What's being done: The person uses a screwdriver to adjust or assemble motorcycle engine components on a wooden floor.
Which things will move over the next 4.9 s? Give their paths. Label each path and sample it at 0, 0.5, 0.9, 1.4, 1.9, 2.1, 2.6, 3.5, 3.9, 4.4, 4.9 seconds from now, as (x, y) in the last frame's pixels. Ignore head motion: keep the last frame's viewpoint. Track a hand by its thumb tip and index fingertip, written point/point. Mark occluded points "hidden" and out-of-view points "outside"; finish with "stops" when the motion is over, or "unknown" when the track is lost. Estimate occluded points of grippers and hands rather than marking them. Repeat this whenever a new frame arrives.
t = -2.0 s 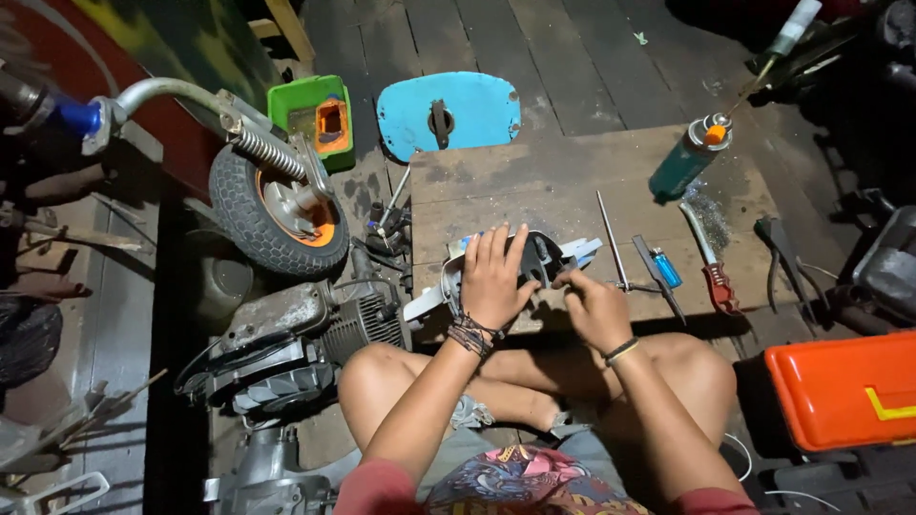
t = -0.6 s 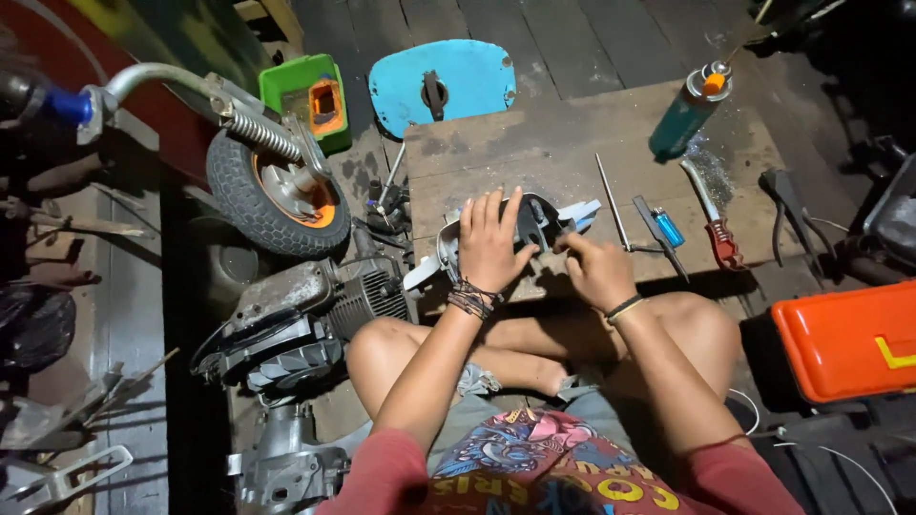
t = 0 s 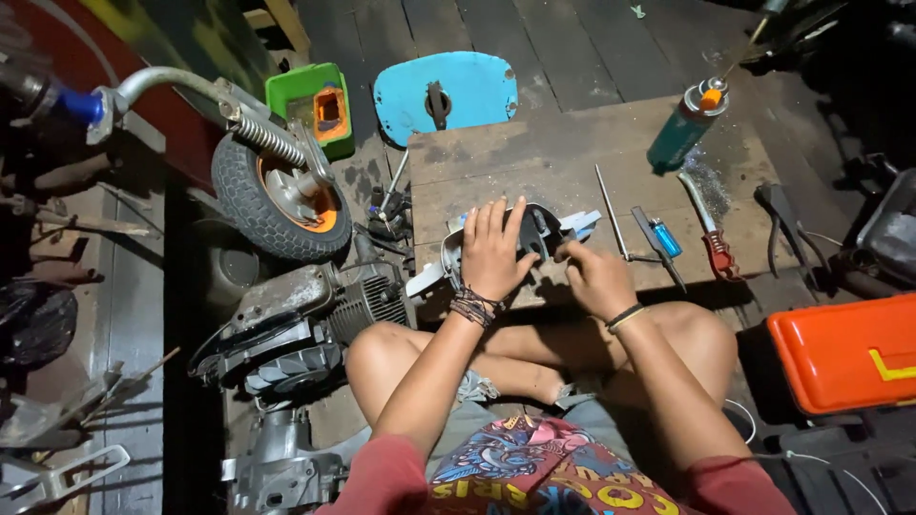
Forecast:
small dark hand tool: (561, 253) (558, 263) (549, 265) (553, 261) (561, 256) (558, 261) (547, 265) (555, 256) stops
right hand: (574, 272)/(562, 257) (567, 283)/(558, 265) (560, 284)/(550, 270) (561, 283)/(553, 265) (573, 276)/(562, 260) (566, 280)/(554, 265) (557, 286)/(547, 268) (566, 275)/(553, 265) stops

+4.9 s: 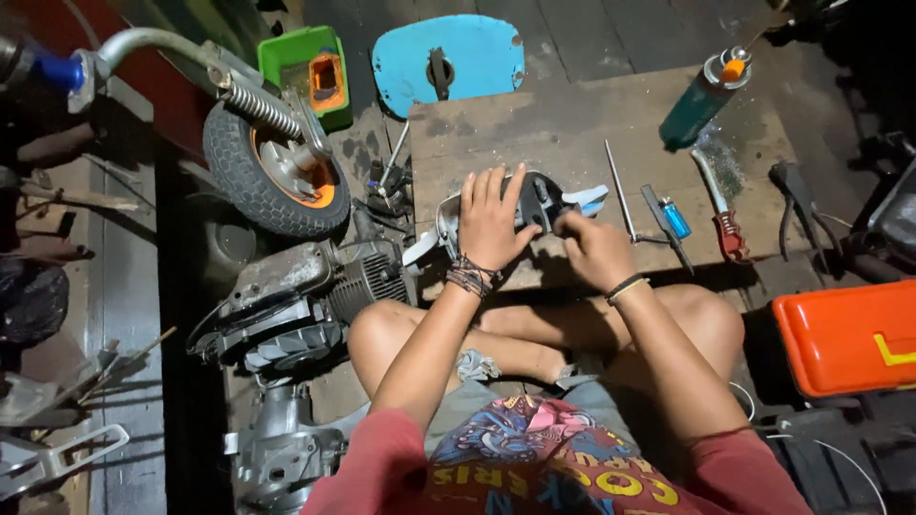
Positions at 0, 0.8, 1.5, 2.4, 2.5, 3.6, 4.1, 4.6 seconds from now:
small dark hand tool: (560, 225) (557, 224) (551, 230) (546, 234) (550, 231) (542, 241) (551, 235) (561, 227)
right hand: (570, 244)/(563, 234) (568, 243)/(557, 232) (559, 251)/(554, 239) (556, 256)/(549, 243) (563, 249)/(554, 236) (552, 262)/(544, 246) (562, 255)/(554, 242) (574, 247)/(561, 231)

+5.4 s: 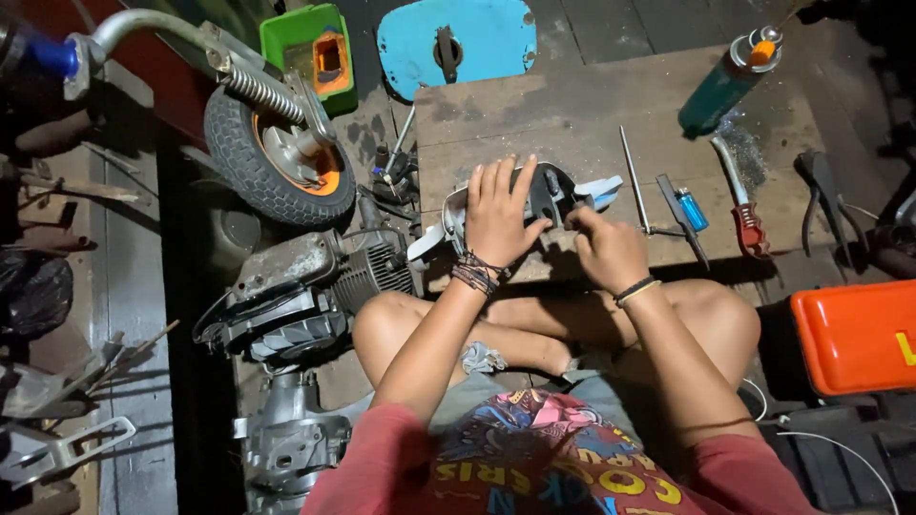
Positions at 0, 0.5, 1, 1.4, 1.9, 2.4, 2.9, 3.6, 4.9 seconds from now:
small dark hand tool: (572, 219) (562, 224) (555, 228) (572, 219) (561, 227) stops
right hand: (582, 241)/(572, 226) (573, 244)/(564, 233) (566, 249)/(558, 234) (580, 238)/(572, 228) (570, 248)/(562, 236) (563, 251)/(556, 238) (570, 249)/(560, 232) (572, 245)/(562, 234) (566, 251)/(558, 234)

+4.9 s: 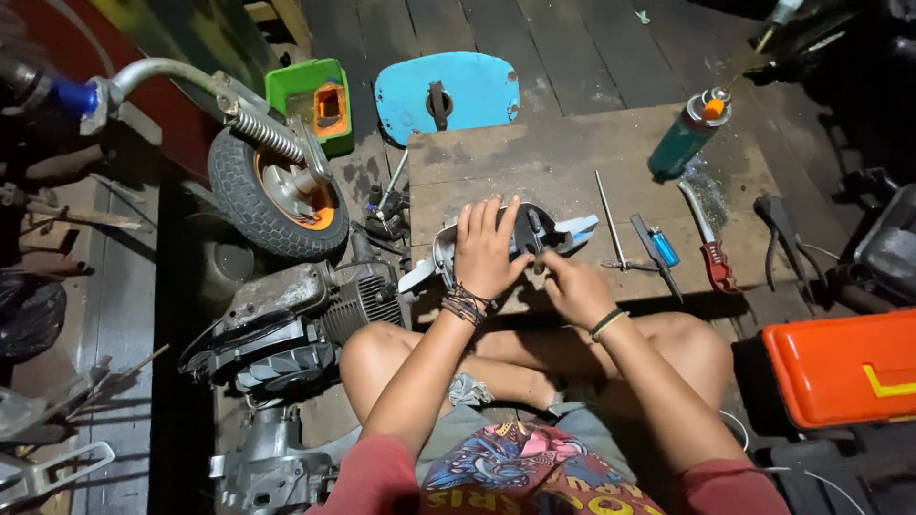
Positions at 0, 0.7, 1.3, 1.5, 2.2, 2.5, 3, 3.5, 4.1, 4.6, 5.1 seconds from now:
small dark hand tool: (540, 263) (554, 252) (555, 253) (554, 253) (543, 259) (539, 264) (545, 257) (555, 253) (545, 257) (546, 252) (540, 247)
right hand: (549, 284)/(542, 267) (565, 269)/(555, 260) (565, 271)/(552, 256) (560, 273)/(551, 260) (552, 280)/(547, 269) (549, 285)/(542, 274) (552, 280)/(550, 267) (562, 272)/(555, 261) (556, 275)/(547, 266) (556, 269)/(547, 260) (553, 265)/(549, 257)

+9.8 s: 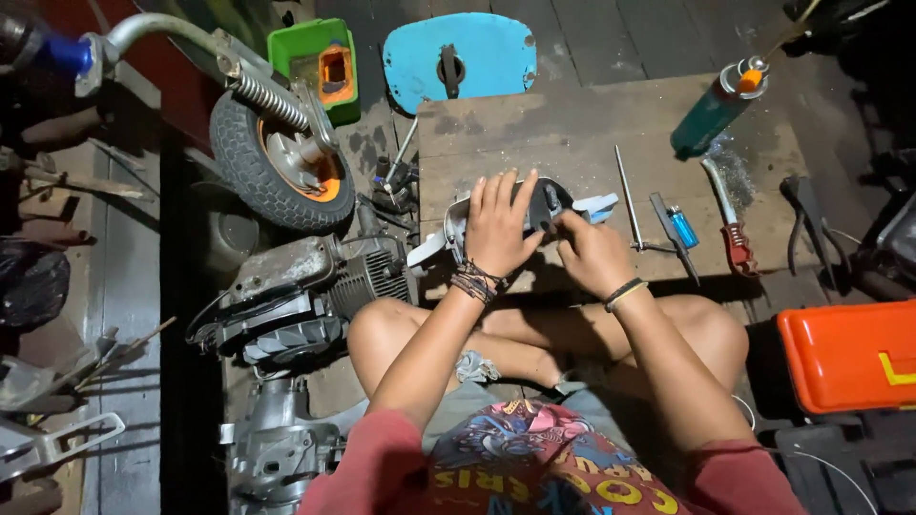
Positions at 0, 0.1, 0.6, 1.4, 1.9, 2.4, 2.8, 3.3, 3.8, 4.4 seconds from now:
small dark hand tool: (555, 223) (554, 228) (558, 226) (558, 230) (557, 233) (557, 244) (555, 243) (560, 245) (557, 236) (560, 235)
right hand: (563, 245)/(556, 230) (565, 252)/(558, 237) (565, 248)/(557, 232) (566, 256)/(558, 240) (565, 259)/(561, 245) (563, 265)/(560, 255) (563, 267)/(558, 252) (568, 263)/(564, 255) (565, 257)/(557, 247) (569, 251)/(561, 246)

